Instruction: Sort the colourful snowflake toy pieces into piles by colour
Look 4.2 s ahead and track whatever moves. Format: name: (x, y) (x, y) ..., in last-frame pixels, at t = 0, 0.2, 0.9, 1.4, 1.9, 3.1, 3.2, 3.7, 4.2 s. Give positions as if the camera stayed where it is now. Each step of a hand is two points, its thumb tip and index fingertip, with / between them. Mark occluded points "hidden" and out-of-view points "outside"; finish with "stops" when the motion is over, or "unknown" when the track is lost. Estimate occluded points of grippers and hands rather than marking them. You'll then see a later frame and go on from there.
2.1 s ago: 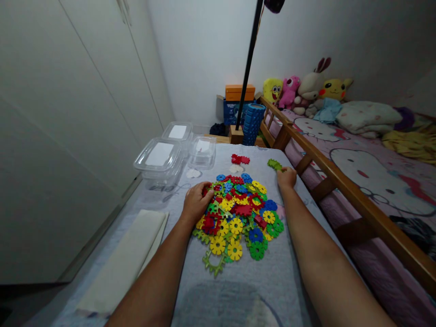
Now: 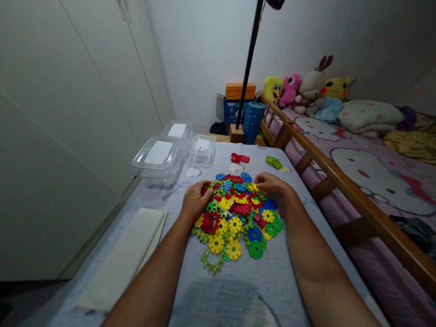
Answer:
yellow snowflake piece: (255, 186) (254, 187) (254, 187) (282, 178) (282, 184) stops
yellow snowflake piece: (263, 190) (263, 190) (263, 190) (263, 190) (263, 190) (278, 185) (286, 181) (285, 186) hidden
right hand: (260, 189)/(256, 188) (261, 189)/(256, 187) (256, 189)/(259, 186) (282, 174)/(286, 176) (285, 182)/(286, 182) (279, 183)/(282, 184) (287, 180)/(289, 182) (288, 184)/(289, 185) (270, 182)/(267, 180)

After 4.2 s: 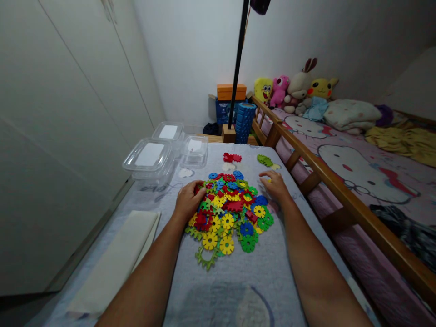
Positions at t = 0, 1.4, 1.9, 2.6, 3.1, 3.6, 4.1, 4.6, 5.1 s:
red toy piece: (229, 178) (229, 178) (229, 178) (229, 178) (229, 178) (229, 178) (227, 178) (239, 157) (239, 159)
right hand: (262, 180)/(259, 178) (270, 163)/(272, 163) (267, 166)/(266, 161) (251, 173)/(249, 170) (240, 180)/(235, 177) (238, 181)/(233, 177) (230, 181)/(229, 179) (239, 160)/(240, 160) (240, 168)/(238, 165)

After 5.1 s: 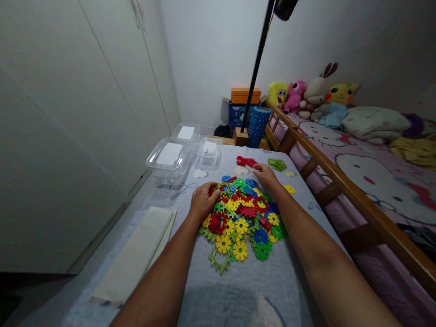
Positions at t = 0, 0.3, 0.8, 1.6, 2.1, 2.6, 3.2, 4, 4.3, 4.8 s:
light blue snowflake piece: hidden hidden (250, 181) (250, 187) (292, 199) (297, 209) stops
left hand: (218, 191)/(218, 186) (218, 191)/(217, 186) (216, 190)/(214, 184) (218, 193)/(216, 186) (213, 191)/(211, 186) (215, 192)/(212, 188) (215, 193)/(212, 190) (215, 194)/(212, 191) (214, 194)/(212, 190) (212, 193)/(209, 188)
right hand: (253, 173)/(251, 169) (252, 186)/(251, 182) (250, 182)/(251, 180) (252, 183)/(252, 184) (292, 193)/(292, 194) (300, 206)/(298, 203) (290, 200)/(289, 193) (291, 192)/(289, 188) (293, 212)/(293, 205) (268, 211)/(267, 200)

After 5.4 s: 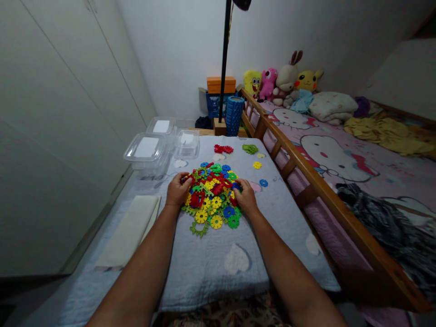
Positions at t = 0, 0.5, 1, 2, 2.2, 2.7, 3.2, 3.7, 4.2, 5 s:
dark blue snowflake piece: (238, 186) (238, 186) (234, 188) (267, 184) (267, 184) (267, 184) (267, 184) (267, 184) (267, 184) hidden
blue snowflake piece: (238, 185) (238, 185) (238, 185) (238, 185) (238, 185) (234, 187) (261, 178) (272, 182) stops
right hand: (236, 189)/(233, 181) (236, 189)/(235, 185) (236, 186)/(237, 187) (271, 182)/(272, 180) (268, 181)/(268, 177) (239, 189)/(237, 186) (265, 178)/(266, 177) (277, 183)/(277, 180) (276, 184)/(275, 182) (237, 189)/(236, 184)

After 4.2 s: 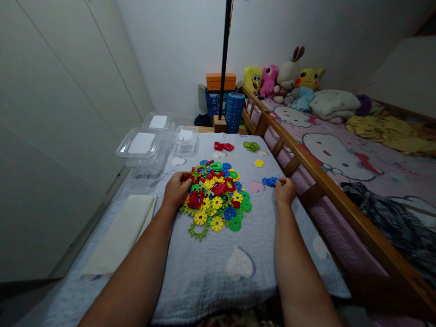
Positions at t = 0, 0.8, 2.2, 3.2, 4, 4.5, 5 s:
blue snowflake piece: (238, 185) (239, 184) (263, 182) stops
green snowflake piece: (245, 196) (245, 196) (245, 196) (260, 190) (274, 204) stops
green snowflake piece: (246, 206) (246, 206) (246, 206) (246, 206) (246, 206) (249, 206) (277, 198)
right hand: (279, 183)/(278, 181) (239, 188)/(237, 182) (266, 182)/(265, 180) (259, 187)/(263, 188) (271, 201)/(270, 197) (246, 210)/(247, 205) (278, 197)/(277, 195)

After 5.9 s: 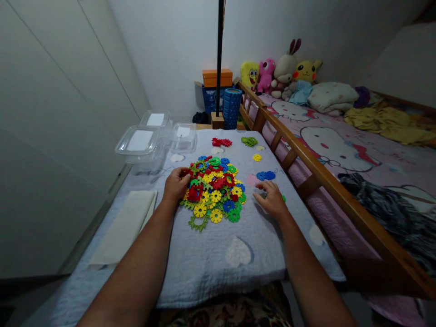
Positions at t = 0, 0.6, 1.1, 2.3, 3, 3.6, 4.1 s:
green snowflake piece: hidden hidden hidden hidden (232, 188) (259, 184) (274, 198)
right hand: (256, 193)/(255, 187) (216, 208)/(226, 179) (207, 202)/(216, 176) (230, 177)/(228, 175) (233, 190)/(231, 188) (260, 182)/(259, 182) (275, 195)/(276, 196)

